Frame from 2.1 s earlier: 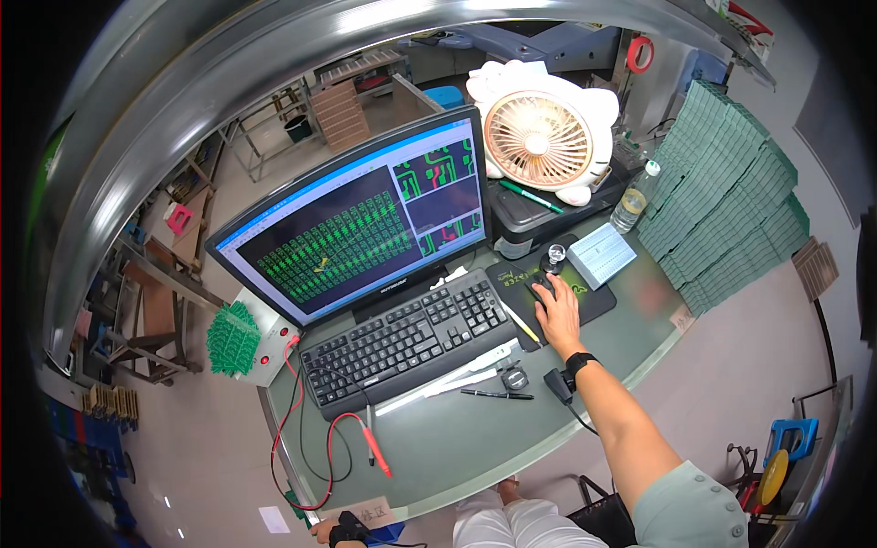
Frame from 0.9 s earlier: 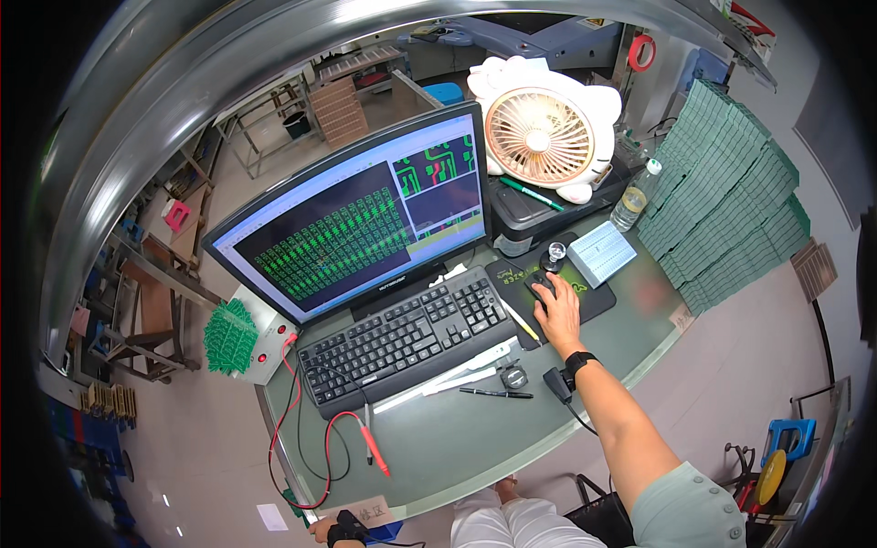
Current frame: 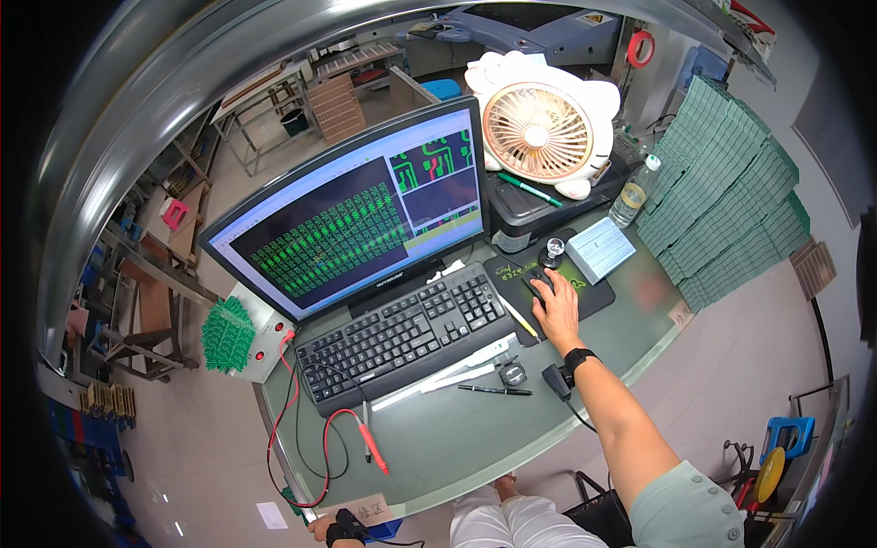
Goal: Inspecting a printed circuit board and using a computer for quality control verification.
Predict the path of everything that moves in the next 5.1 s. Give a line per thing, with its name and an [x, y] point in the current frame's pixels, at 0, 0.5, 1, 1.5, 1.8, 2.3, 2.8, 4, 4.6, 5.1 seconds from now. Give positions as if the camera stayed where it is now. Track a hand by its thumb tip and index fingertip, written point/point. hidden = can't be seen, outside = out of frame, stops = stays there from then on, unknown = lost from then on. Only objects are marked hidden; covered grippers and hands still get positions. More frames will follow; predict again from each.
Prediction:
left hand: [335, 490]/[316, 498] [311, 521]/[328, 523] [316, 520]/[319, 530] [315, 524]/[331, 524] [329, 513]/[340, 515] [312, 528]/[329, 526] [312, 529]/[326, 528] [311, 531]/[321, 533] [323, 520]/[320, 529] [330, 517]/[319, 531]

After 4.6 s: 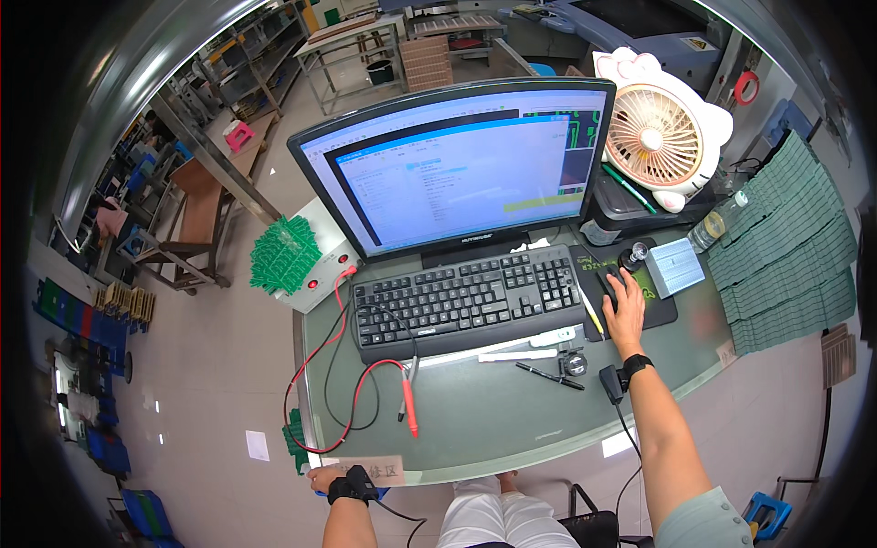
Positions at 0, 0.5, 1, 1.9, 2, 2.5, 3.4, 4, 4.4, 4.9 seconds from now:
left hand: [319, 468]/[313, 476] [326, 466]/[310, 477] [318, 467]/[316, 478] [305, 474]/[316, 478] [307, 469]/[317, 476] [303, 475]/[317, 479] [306, 477]/[320, 478] [308, 477]/[316, 478] [330, 466]/[317, 477] [324, 470]/[316, 478]

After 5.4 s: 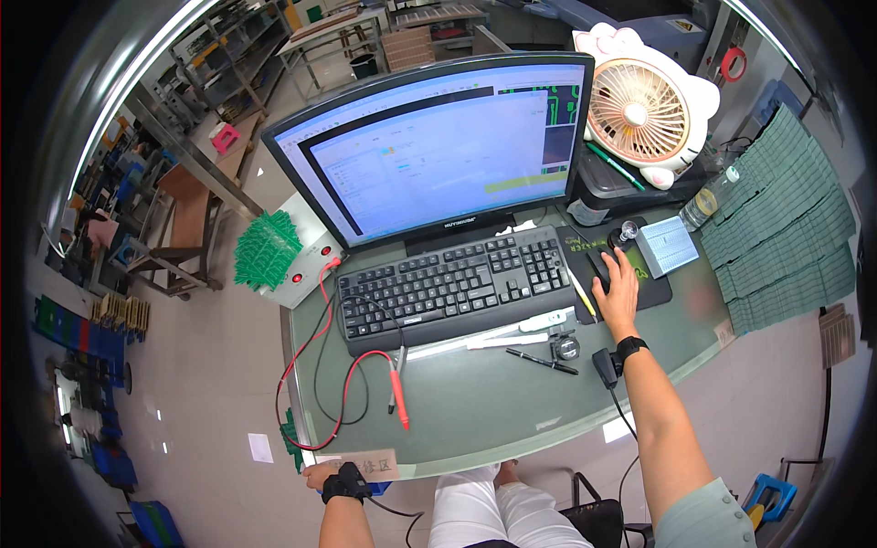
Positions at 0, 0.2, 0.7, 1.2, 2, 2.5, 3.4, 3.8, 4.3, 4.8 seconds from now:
left hand: [327, 462]/[315, 473] [329, 464]/[315, 468] [334, 465]/[308, 469] [327, 463]/[310, 471] [322, 459]/[319, 464] [323, 464]/[316, 467] [307, 468]/[315, 472] [306, 466]/[314, 468] [300, 467]/[312, 471] [298, 471]/[310, 472]

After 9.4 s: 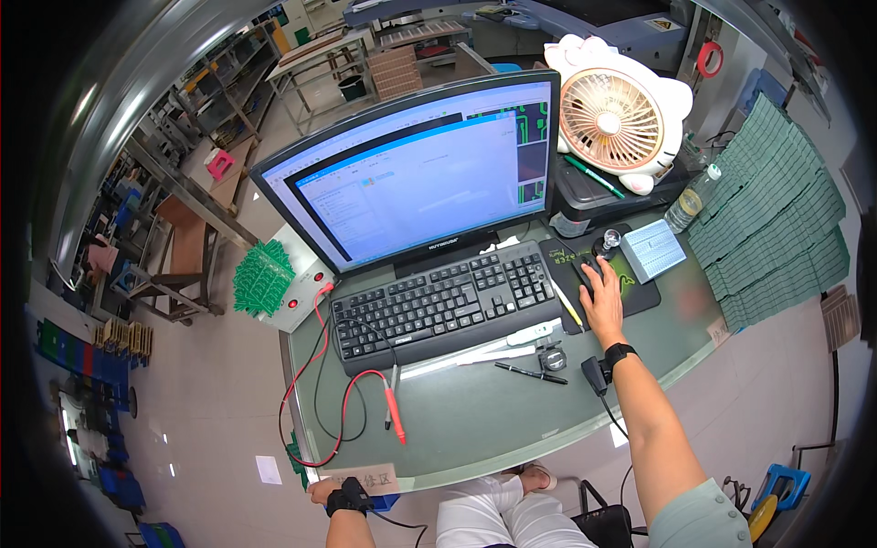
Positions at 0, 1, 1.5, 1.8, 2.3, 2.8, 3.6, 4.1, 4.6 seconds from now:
black computer mouse: [586, 270] [589, 271] [583, 273] [564, 273] [589, 270] stops
left hand: [304, 485]/[318, 491] [318, 484]/[312, 487] [315, 487]/[312, 493] [319, 490]/[314, 494] [317, 484]/[317, 491] [306, 488]/[317, 493] [305, 487]/[318, 493] [333, 483]/[318, 489] [330, 485]/[322, 488]

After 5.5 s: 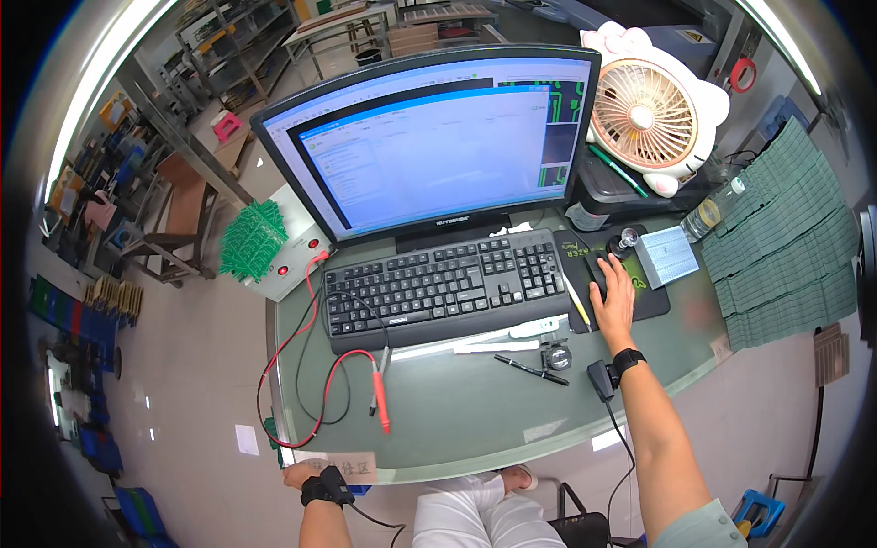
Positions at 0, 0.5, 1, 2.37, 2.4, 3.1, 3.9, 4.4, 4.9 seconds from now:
left hand: [296, 464]/[296, 463] [307, 461]/[309, 465] [315, 458]/[313, 461] [306, 458]/[312, 461] [307, 458]/[312, 460] [320, 454]/[316, 458] [314, 457]/[315, 457] [315, 455]/[314, 458] [311, 447]/[308, 448]

